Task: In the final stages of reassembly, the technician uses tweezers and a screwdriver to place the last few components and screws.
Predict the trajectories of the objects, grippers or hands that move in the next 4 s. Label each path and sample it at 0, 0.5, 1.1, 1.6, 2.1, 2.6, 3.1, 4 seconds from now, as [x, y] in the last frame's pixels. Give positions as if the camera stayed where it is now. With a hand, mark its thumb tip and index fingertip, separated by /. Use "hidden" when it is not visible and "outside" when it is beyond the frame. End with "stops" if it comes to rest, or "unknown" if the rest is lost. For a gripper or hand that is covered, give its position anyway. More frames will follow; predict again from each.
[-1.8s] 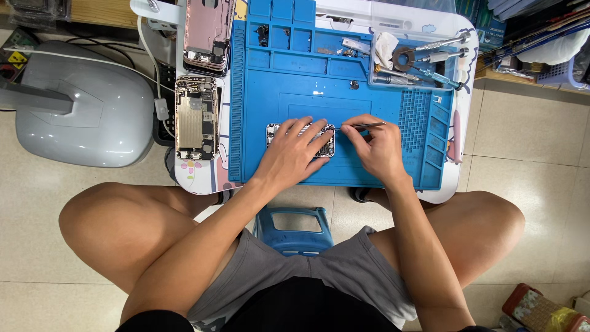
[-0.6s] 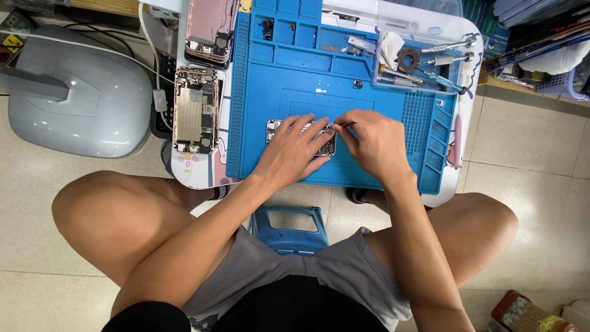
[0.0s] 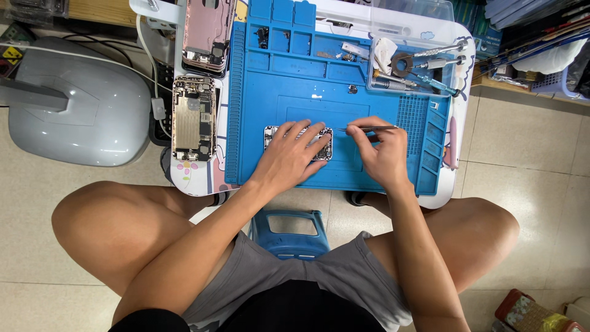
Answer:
curved metal tweezers: [371, 128] [376, 137] [369, 137] [372, 138] [362, 147] stops
left hand: [326, 161]/[328, 138] [329, 152]/[330, 129] [325, 138]/[330, 140] [333, 146]/[339, 128] [330, 153]/[329, 137] [330, 156]/[328, 137] [331, 155]/[328, 137] [332, 161]/[328, 138]
right hand: [351, 126]/[346, 129] [356, 133]/[352, 135] [349, 136]/[345, 139] [353, 136]/[347, 138] [350, 138]/[346, 136] stops

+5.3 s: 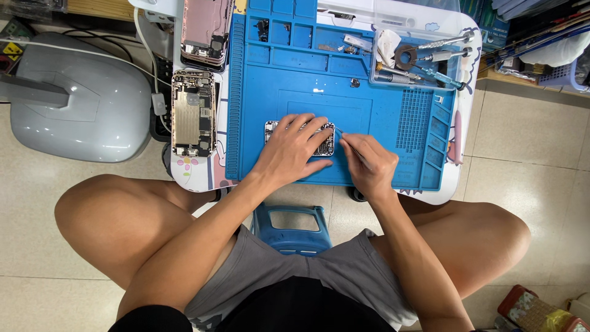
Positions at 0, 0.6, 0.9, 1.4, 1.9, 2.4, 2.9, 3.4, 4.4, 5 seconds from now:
curved metal tweezers: [354, 150] [348, 158] [345, 160] [345, 159] [355, 144] [355, 131] [353, 131] [369, 128] stops
right hand: [342, 138]/[341, 138] [340, 145]/[335, 141] [339, 145]/[333, 142] [339, 145]/[333, 143] [345, 135]/[340, 134] [342, 124]/[339, 127] [339, 125]/[338, 129] [352, 124]/[347, 128] stops

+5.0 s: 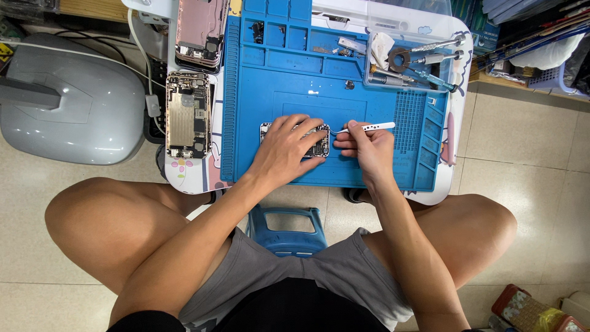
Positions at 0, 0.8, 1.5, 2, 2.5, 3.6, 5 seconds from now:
curved metal tweezers: [365, 128] [366, 129] [375, 128] [373, 129] [360, 135] [356, 136] [370, 128]

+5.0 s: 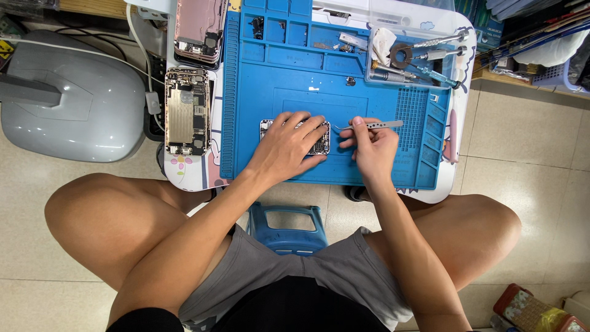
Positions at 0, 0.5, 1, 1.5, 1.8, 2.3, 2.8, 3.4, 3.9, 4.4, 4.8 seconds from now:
curved metal tweezers: [371, 125] [367, 125] [365, 125] [365, 126] [363, 126] [365, 127] [358, 133] [351, 131] [357, 130] [386, 133] [380, 141]
right hand: [357, 120]/[349, 125] [354, 118]/[346, 125] [349, 119]/[344, 125] [350, 120]/[344, 125] [348, 120]/[343, 127] [350, 119]/[345, 127] [343, 129]/[341, 128] [337, 126]/[338, 127] [344, 127]/[343, 128] [371, 128]/[370, 129] [365, 140]/[367, 140]

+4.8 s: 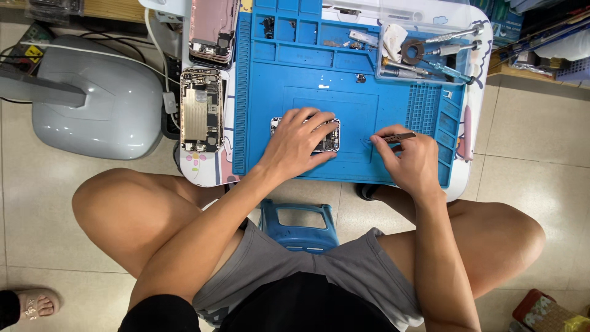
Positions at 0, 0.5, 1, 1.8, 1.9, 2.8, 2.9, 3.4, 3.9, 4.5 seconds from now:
curved metal tweezers: [391, 138] [387, 138] [388, 136] [385, 136] [385, 134] [394, 105] stops
light blue precision screwdriver: [448, 71] [448, 71] [448, 71] [448, 71] [448, 71] [448, 71] [448, 71] [438, 72] [445, 79] [381, 122]
left hand: [333, 153]/[335, 128] [336, 153]/[337, 129] [337, 156]/[340, 130] [342, 141]/[343, 141] [341, 140]/[343, 141] [336, 127]/[339, 126] [337, 127]/[337, 127] [328, 120]/[335, 123] [327, 120]/[336, 119] [341, 130]/[340, 127]
right hand: [376, 137]/[377, 137] [372, 137]/[375, 139] [372, 137]/[374, 138] [362, 135]/[359, 137] [360, 134]/[357, 137] [409, 104]/[409, 88] [454, 81]/[456, 70] [450, 78]/[457, 71] [444, 83]/[448, 75] [372, 124]/[375, 119]

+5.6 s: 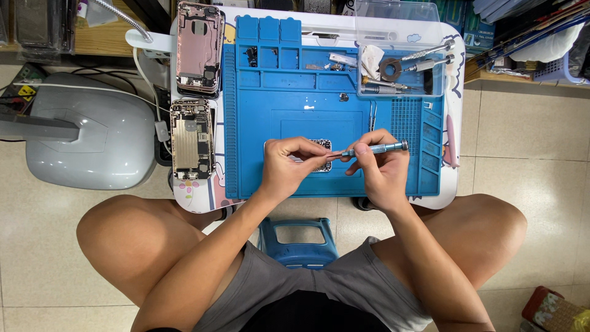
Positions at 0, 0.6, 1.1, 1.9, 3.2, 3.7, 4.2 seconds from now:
light blue precision screwdriver: [371, 150] [369, 152] [371, 151] [361, 143] [345, 136] stops
left hand: [332, 157]/[329, 153] [332, 158]/[330, 152] [333, 160]/[329, 142] [326, 172]/[324, 149] stops
right hand: [356, 142]/[356, 149] [351, 147]/[353, 151] [357, 144]/[357, 149] [343, 136]/[349, 144] [329, 134]/[339, 139] stops

